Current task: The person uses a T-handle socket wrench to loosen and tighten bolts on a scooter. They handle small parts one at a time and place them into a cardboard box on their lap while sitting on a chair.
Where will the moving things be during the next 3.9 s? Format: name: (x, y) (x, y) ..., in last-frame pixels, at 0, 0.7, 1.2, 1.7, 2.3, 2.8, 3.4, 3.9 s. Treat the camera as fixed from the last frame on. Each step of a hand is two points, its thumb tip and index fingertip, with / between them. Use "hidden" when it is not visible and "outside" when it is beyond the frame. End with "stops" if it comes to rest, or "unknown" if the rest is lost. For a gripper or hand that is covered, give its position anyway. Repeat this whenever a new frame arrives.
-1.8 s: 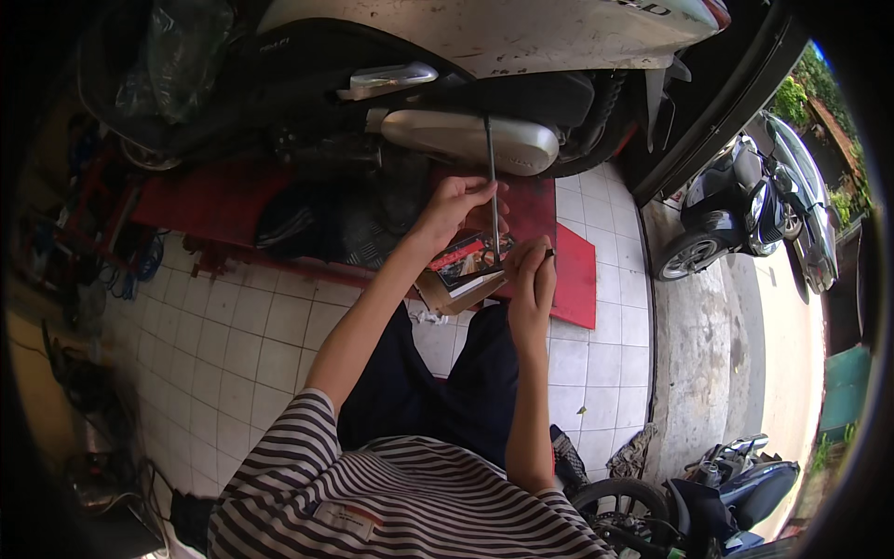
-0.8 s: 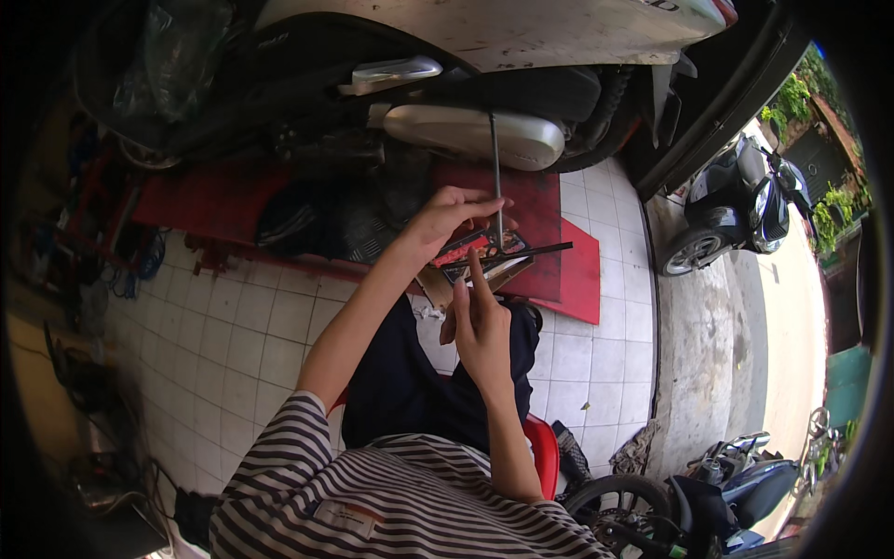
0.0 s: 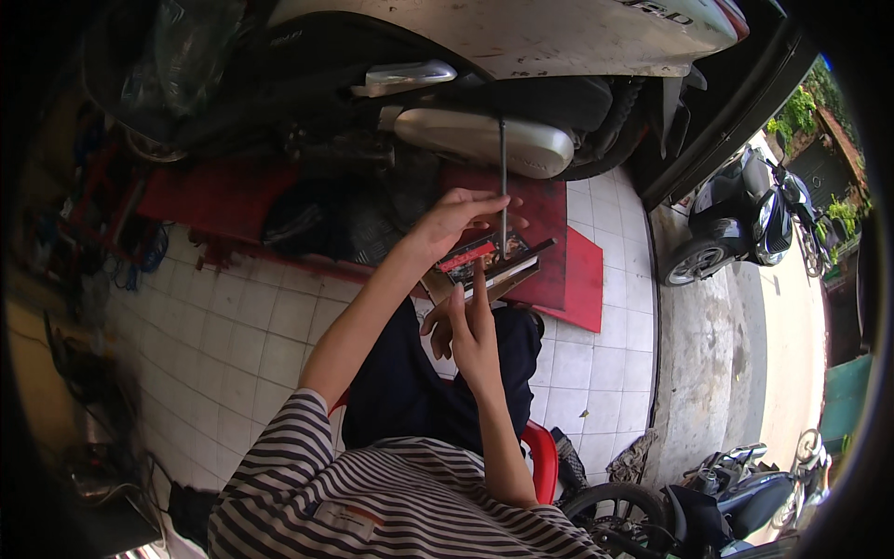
T-handle socket wrench: (503, 198) (497, 199) (497, 220) (530, 274) (559, 321) (575, 332) (523, 221) (548, 299)
left hand: (506, 198)/(516, 207) (501, 197)/(509, 204) (501, 220)/(511, 229) (506, 161)/(491, 127) (516, 137)/(500, 130) (410, 292)/(399, 289) (390, 307)/(384, 308) (392, 308)/(387, 310)
right hand: (456, 289)/(479, 256) (450, 291)/(482, 256) (494, 295)/(517, 262) (548, 325)/(520, 317) (563, 374)/(542, 366) (586, 367)/(575, 359) (539, 242)/(535, 230) (569, 337)/(565, 320)

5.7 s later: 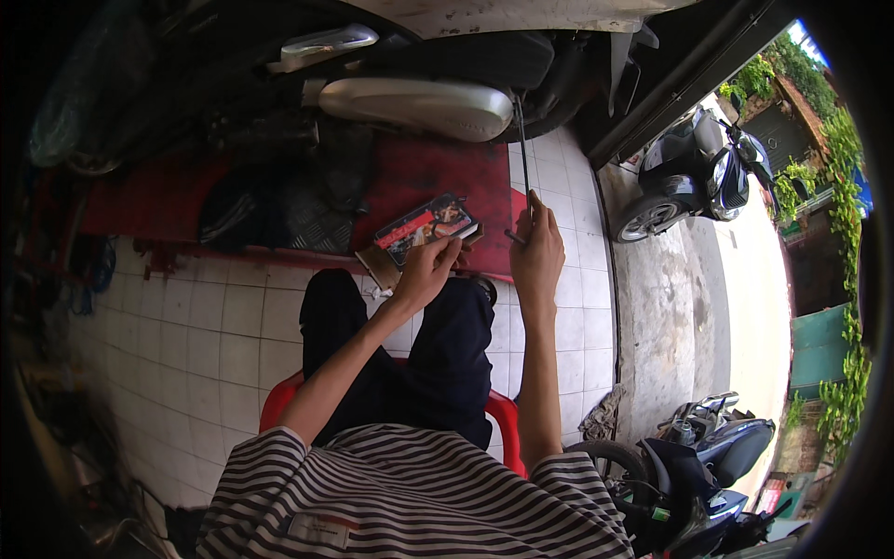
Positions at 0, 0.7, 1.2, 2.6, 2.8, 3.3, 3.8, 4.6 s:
T-handle socket wrench: (525, 168) (522, 182) (524, 184) (525, 184) (519, 185) (528, 183) (521, 185) (520, 182)
left hand: (461, 242)/(464, 253) (526, 200)/(527, 203) (525, 193)/(529, 197) (531, 198)/(532, 198) (523, 195)/(526, 197) (530, 204)/(534, 204) (522, 199)/(528, 202) (521, 194)/(526, 198)
right hand: (523, 217)/(532, 196) (481, 270)/(497, 241) (501, 261)/(495, 240) (501, 265)/(511, 242) (542, 262)/(537, 243) (514, 262)/(526, 232) (536, 272)/(554, 246) (494, 274)/(510, 244)

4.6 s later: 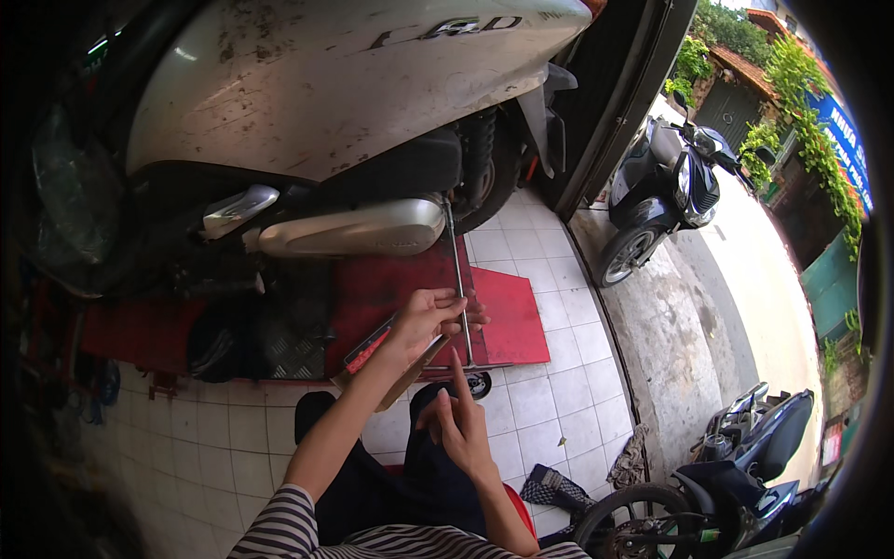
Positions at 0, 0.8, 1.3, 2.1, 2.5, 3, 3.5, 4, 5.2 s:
T-handle socket wrench: (460, 291) (453, 292) (429, 345) (452, 294) (455, 294) (462, 290) (462, 290) (470, 294) (404, 400)
left hand: (465, 301)/(473, 302) (455, 292)/(467, 298) (432, 342)/(446, 345) (459, 289)/(469, 295) (462, 289)/(472, 294) (469, 288)/(478, 292) (469, 283)/(477, 289) (485, 305)/(488, 303) (409, 421)/(422, 411)
right hand: (447, 391)/(462, 355) (444, 423)/(435, 413) (508, 355)/(498, 354) (489, 359)/(475, 371) (493, 357)/(481, 365) (506, 354)/(492, 361) (509, 350)/(497, 357) (481, 367)/(480, 347) (467, 206)/(464, 226)

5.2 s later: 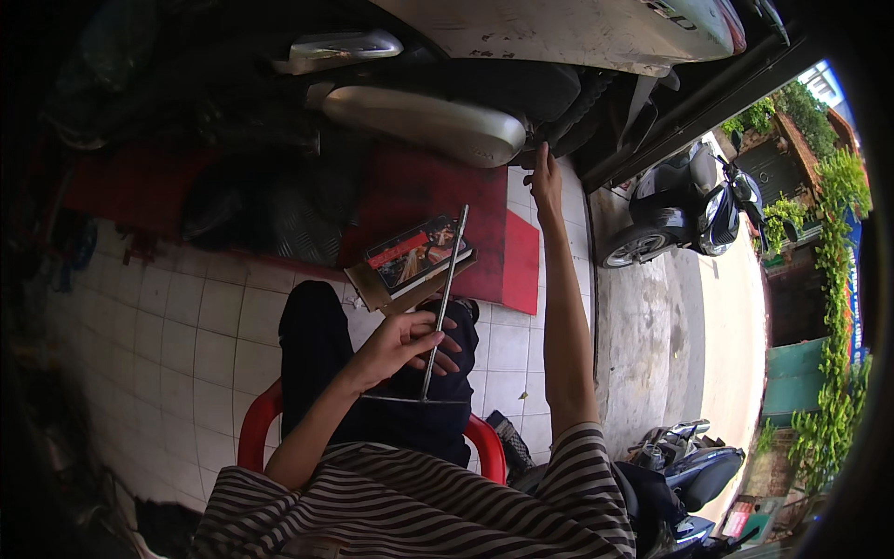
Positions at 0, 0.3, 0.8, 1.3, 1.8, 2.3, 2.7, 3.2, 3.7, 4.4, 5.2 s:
T-handle socket wrench: (441, 310) (396, 315) (376, 313) (372, 316) (369, 314) (371, 313) (370, 314) (361, 318) (370, 322) (357, 237) (334, 180)
small metal bolt: hidden hidden hidden hidden hidden (530, 130) (530, 136) (436, 279) hidden hidden hidden
left hand: (444, 334)/(454, 327) (397, 341)/(409, 333) (379, 334)/(390, 328) (376, 335)/(388, 327) (374, 333)/(385, 327) (376, 334)/(387, 323) (375, 334)/(387, 324) (368, 332)/(378, 325) (377, 340)/(384, 333) (368, 248)/(369, 232) (336, 184)/(350, 183)
right hand: (543, 143)/(528, 159) (534, 130)/(534, 137) (530, 132)/(537, 140) (536, 131)/(536, 140) (530, 133)/(536, 140) (529, 130)/(536, 137) (534, 140)/(532, 149) (443, 279)/(442, 287) (432, 293)/(437, 284) (369, 318)/(368, 301) (333, 246)/(334, 238)

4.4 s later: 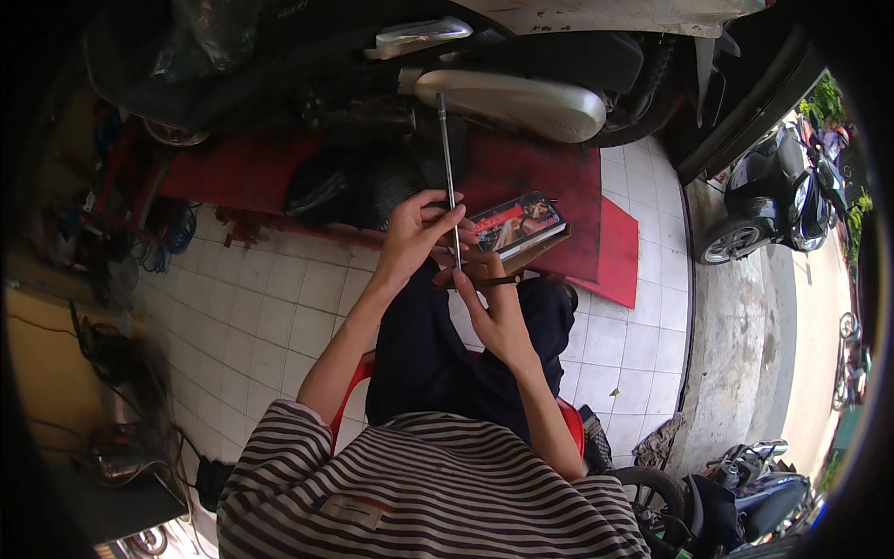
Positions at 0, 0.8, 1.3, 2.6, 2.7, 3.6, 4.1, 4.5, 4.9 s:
T-handle socket wrench: (451, 198) (428, 147) (415, 152) (430, 142) (422, 145) (421, 145) (420, 141) (419, 151) (421, 154)
left hand: (462, 209)/(463, 198) (430, 151)/(445, 154) (415, 163)/(426, 175) (439, 168)/(449, 175) (428, 164)/(442, 171) (427, 153)/(439, 156) stops
right hand: (462, 273)/(461, 258) (428, 202)/(429, 195) (424, 206)/(443, 186) (411, 229)/(406, 197) (407, 241)/(407, 211) (415, 244)/(428, 209) (405, 214)/(411, 174) (393, 254)/(402, 208) (385, 267)/(396, 218)

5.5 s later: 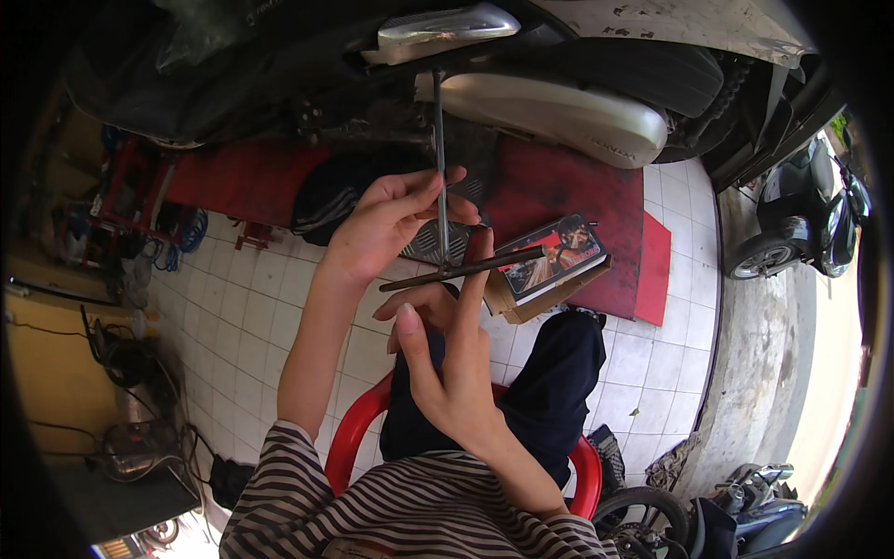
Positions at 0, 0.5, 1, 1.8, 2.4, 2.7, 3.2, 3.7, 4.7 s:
T-handle socket wrench: (441, 184) (450, 185) (459, 185) (453, 179) (463, 183) (465, 187) (455, 191) (450, 312) (450, 312)
left hand: (435, 177)/(460, 179) (451, 174)/(474, 176) (454, 161)/(477, 162) (463, 186)/(482, 175) (466, 180)/(484, 171) (468, 178)/(485, 168) (453, 175)/(476, 172) (451, 325)/(465, 329) (438, 336)/(456, 344)
right hand: (407, 315)/(492, 238) (461, 311)/(504, 251) (489, 294)/(503, 243) (436, 318)/(465, 265) (470, 302)/(501, 250) (444, 305)/(470, 255) (489, 355)/(496, 319) (544, 262)/(541, 247) (444, 75)/(449, 60)

